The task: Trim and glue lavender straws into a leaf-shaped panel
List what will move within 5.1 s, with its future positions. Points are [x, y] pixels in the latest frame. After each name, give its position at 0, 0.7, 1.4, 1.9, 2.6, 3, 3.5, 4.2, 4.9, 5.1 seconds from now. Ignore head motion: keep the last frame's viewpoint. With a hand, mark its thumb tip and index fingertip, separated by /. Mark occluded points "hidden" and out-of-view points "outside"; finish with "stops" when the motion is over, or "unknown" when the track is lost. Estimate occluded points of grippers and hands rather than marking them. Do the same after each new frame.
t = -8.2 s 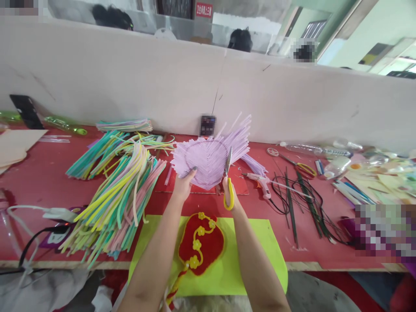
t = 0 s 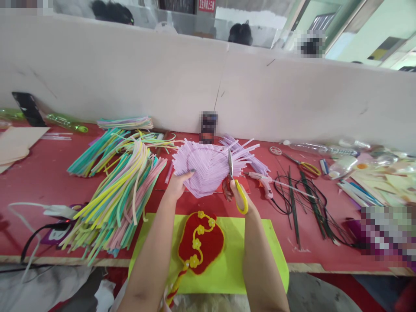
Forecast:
lavender pipe-cleaner panel: [205, 166] [204, 166] [204, 163] [203, 156] stops
left hand: [195, 171]/[192, 163] [194, 171]/[191, 162] [185, 164]/[196, 162] [199, 168]/[199, 163] [197, 170]/[194, 164] stops

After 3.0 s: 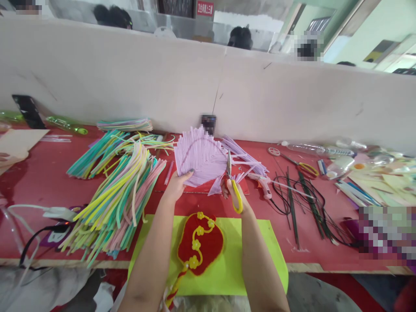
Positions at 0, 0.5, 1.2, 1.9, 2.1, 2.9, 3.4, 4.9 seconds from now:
lavender pipe-cleaner panel: [200, 158] [200, 158] [200, 159] [200, 160] [201, 159] [201, 160] [200, 160] [190, 155]

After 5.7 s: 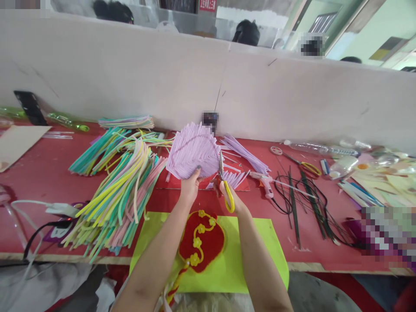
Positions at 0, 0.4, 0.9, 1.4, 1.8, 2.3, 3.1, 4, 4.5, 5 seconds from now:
right hand: [219, 183]/[212, 190] [220, 180]/[214, 186] [217, 180]/[218, 188] [217, 180]/[220, 189] [220, 181]/[215, 185] [221, 180]/[214, 185] [222, 179]/[216, 185] [220, 179]/[222, 188] [220, 179]/[222, 189] [224, 179]/[217, 186]

